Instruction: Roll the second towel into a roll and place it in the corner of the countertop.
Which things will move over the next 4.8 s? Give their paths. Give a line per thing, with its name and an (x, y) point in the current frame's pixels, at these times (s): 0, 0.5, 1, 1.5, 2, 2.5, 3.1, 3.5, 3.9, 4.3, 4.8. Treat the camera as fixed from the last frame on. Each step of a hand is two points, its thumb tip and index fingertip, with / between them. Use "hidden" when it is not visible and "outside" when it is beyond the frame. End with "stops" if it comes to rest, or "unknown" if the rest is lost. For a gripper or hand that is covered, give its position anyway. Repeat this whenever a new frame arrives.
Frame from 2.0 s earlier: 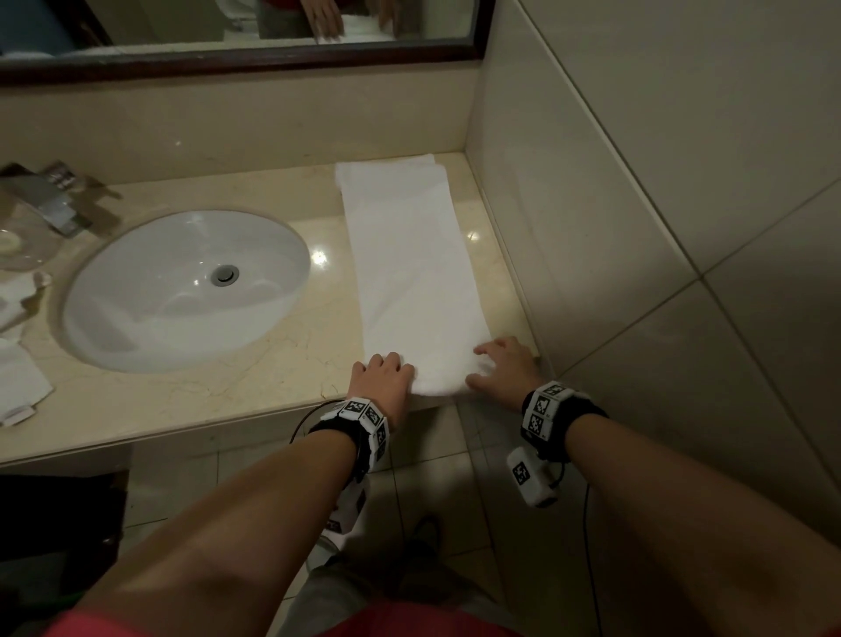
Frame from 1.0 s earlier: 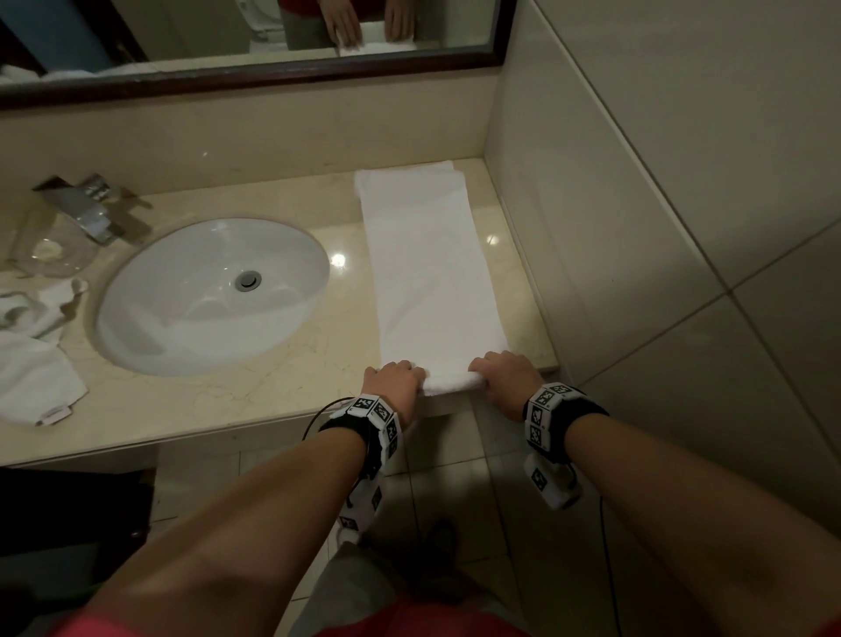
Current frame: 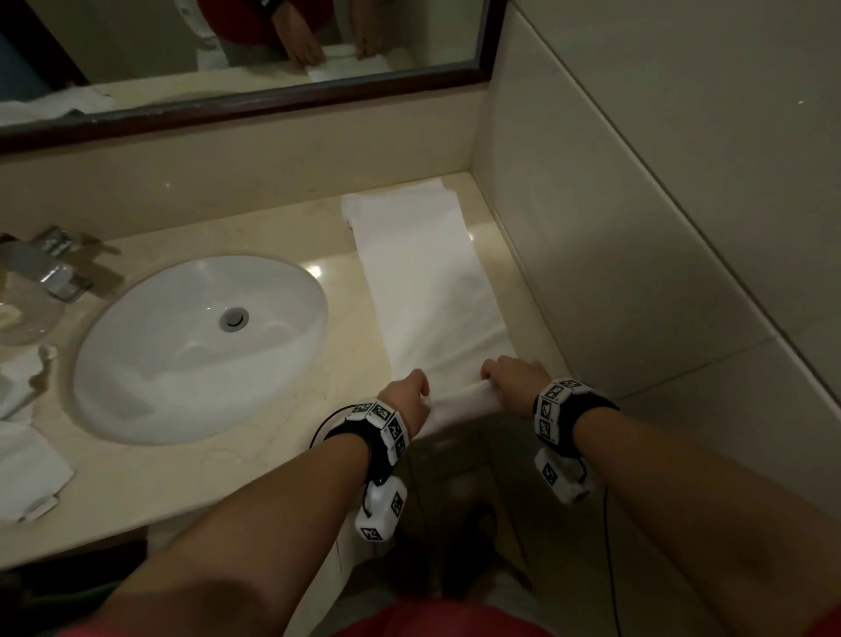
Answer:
left hand: (421, 399)/(424, 392) (424, 402)/(430, 397) (438, 416)/(442, 388) (436, 417)/(439, 385) (437, 407)/(437, 385) (423, 387)/(432, 378) (413, 374)/(425, 370) (427, 373)/(430, 368) (429, 401)/(432, 367) (425, 389)/(429, 365) (433, 383)/(431, 365)
right hand: (499, 389)/(484, 376) (493, 382)/(490, 375) (507, 412)/(487, 386) (501, 391)/(484, 379) (497, 387)/(483, 374) (487, 369)/(475, 359) (481, 355)/(477, 351) (493, 372)/(492, 366) (500, 395)/(482, 364) (498, 393)/(478, 357) (487, 370)/(469, 354)

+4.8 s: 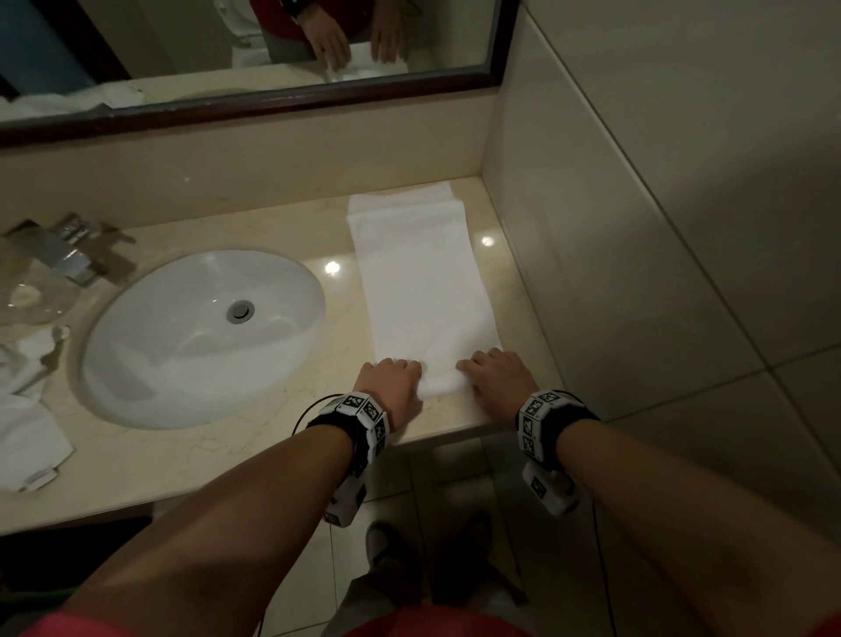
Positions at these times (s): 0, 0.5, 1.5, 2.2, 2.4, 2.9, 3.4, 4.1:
left hand: (419, 389)/(419, 371) (403, 376)/(416, 371) (425, 397)/(431, 358) (419, 394)/(429, 367) (419, 402)/(427, 382) (422, 404)/(425, 382) (409, 385)/(412, 367) (403, 361)/(408, 355)
right hand: (475, 381)/(460, 363) (468, 369)/(463, 362) (474, 373)/(466, 361) (491, 418)/(465, 380) (477, 409)/(454, 377) (467, 392)/(450, 370) (460, 367)/(453, 355) (459, 353)/(453, 349)

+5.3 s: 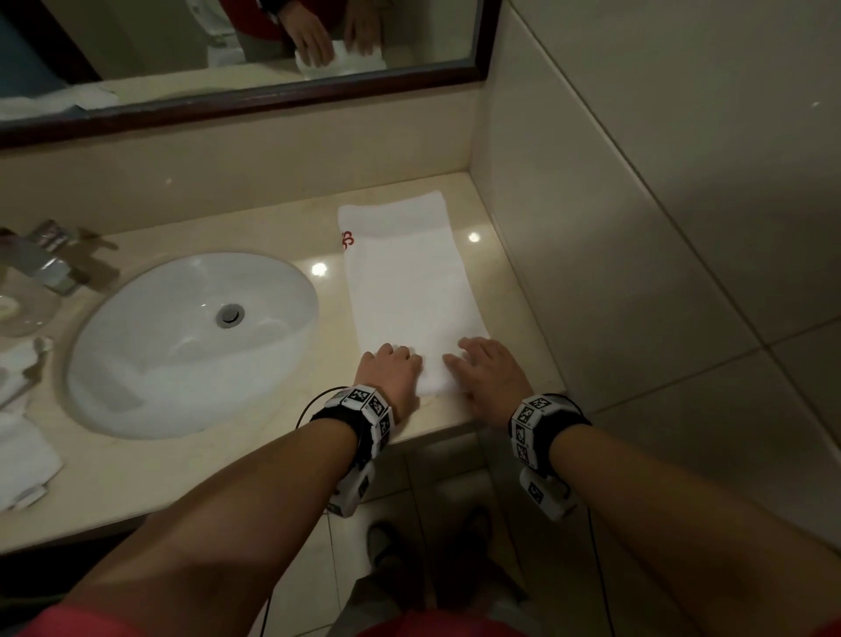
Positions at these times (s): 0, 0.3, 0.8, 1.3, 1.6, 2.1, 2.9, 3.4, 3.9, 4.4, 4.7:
white towel with red logo: (411, 297) (410, 302) (410, 306) (410, 310) (409, 309) (411, 308) (415, 309) (413, 327) (412, 327) (415, 324) (414, 320)
left hand: (418, 392)/(417, 362) (418, 392)/(413, 367) (402, 394)/(407, 369) (402, 378)/(407, 360) (402, 378)/(408, 363) (398, 363)/(410, 349) (399, 387)/(414, 354) (415, 406)/(417, 372) (391, 384)/(405, 362) (389, 352)/(402, 353) (390, 345)/(397, 334)
right hand: (474, 405)/(451, 364) (465, 392)/(445, 365) (453, 373)/(440, 354) (454, 353)/(442, 349) (456, 350)/(448, 348) (459, 355)/(459, 352) (476, 402)/(455, 357) (469, 404)/(453, 373) (455, 378)/(443, 359) (445, 351)/(442, 342) (447, 344)/(438, 333)

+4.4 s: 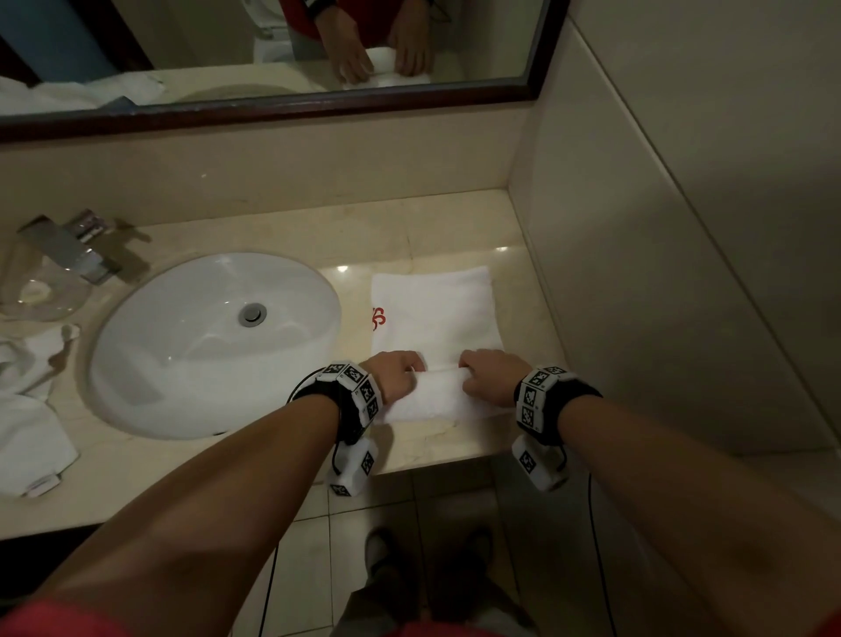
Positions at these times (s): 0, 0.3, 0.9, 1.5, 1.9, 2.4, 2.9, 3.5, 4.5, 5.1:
white towel with red logo: (438, 349) (438, 345) (438, 341) (436, 342) (441, 374) (443, 381) (443, 380) (443, 378) (446, 383) (450, 391)
left hand: (409, 376)/(422, 379) (411, 370)/(419, 358) (410, 406)/(424, 363) (424, 409)/(427, 363) (435, 444)/(432, 401) (416, 421)/(419, 398) (414, 393)/(422, 372) (420, 381)/(421, 360) (430, 414)/(442, 370) (433, 417)/(433, 383)
right hand: (467, 381)/(464, 370) (469, 374)/(460, 360) (474, 402)/(464, 370) (478, 409)/(455, 361) (480, 445)/(465, 401) (472, 424)/(463, 386) (467, 394)/(465, 374) (466, 383)/(464, 368) (477, 419)/(460, 369) (466, 406)/(465, 389)

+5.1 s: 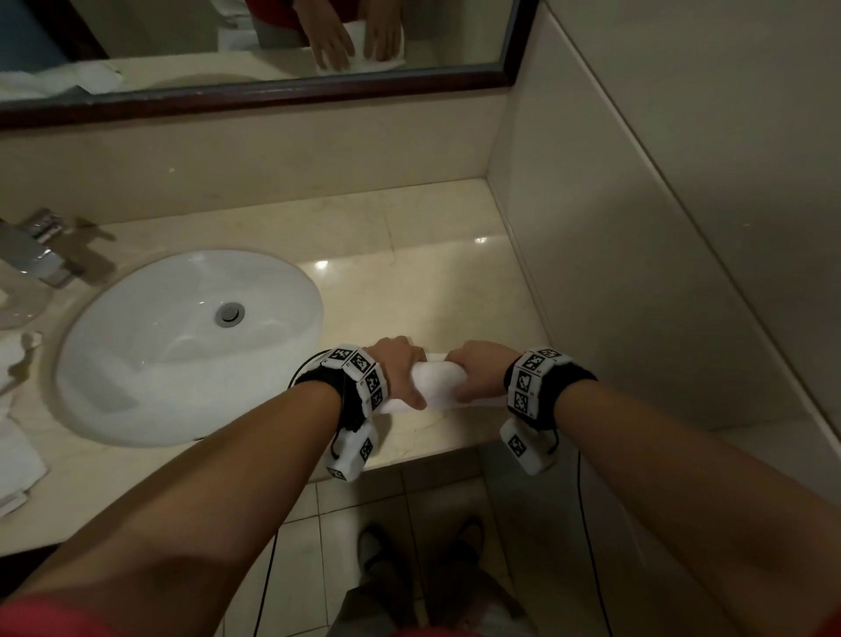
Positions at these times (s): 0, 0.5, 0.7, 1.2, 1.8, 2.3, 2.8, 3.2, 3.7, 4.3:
white towel with red logo: (438, 382) (436, 375) (436, 374) (433, 379) (429, 372) (428, 371) (316, 363) (158, 370) outside outside
left hand: (422, 409)/(420, 375) (420, 382)/(412, 358) (422, 377)/(412, 357) (424, 378)/(416, 349) (400, 401)/(415, 339) (411, 385)/(413, 343) (287, 394)/(282, 334) outside outside outside
right hand: (455, 397)/(453, 380) (454, 375)/(454, 366) (450, 375)/(454, 369) (441, 399)/(429, 339) (446, 396)/(428, 336) (444, 402)/(426, 340) (324, 408)/(307, 357) (81, 437)/(114, 396) outside outside

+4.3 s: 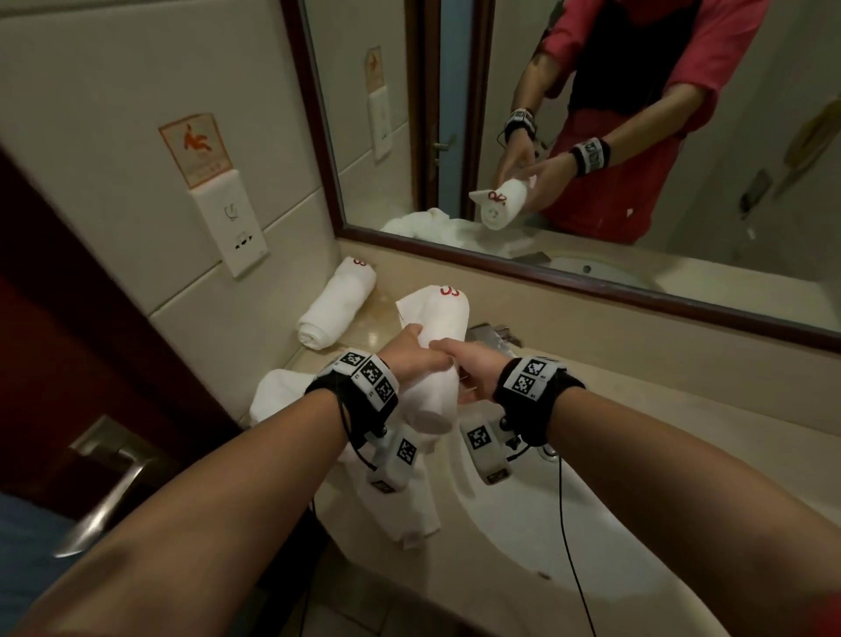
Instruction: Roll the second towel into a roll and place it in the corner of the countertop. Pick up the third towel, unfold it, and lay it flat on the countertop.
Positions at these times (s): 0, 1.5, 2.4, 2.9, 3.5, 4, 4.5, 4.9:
white towel with red logo: (432, 355) (385, 300) (382, 301) (373, 311) stops
loose white towel: (344, 440) (344, 440) (344, 440) (344, 440) (360, 419) (347, 430) (330, 421) (332, 416)
left hand: (446, 359)/(419, 329) (381, 318)/(365, 291) (378, 323)/(374, 287) (372, 340)/(367, 315) (345, 444)/(350, 428) (336, 471)/(343, 467) (295, 461)/(305, 449) (311, 414)/(296, 377)
right hand: (428, 343)/(434, 359) (376, 307)/(371, 307) (382, 304)/(380, 298) (391, 326)/(395, 319) (402, 423)/(402, 419) (387, 453)/(395, 433) (350, 440)/(346, 428) (350, 366)/(336, 362)

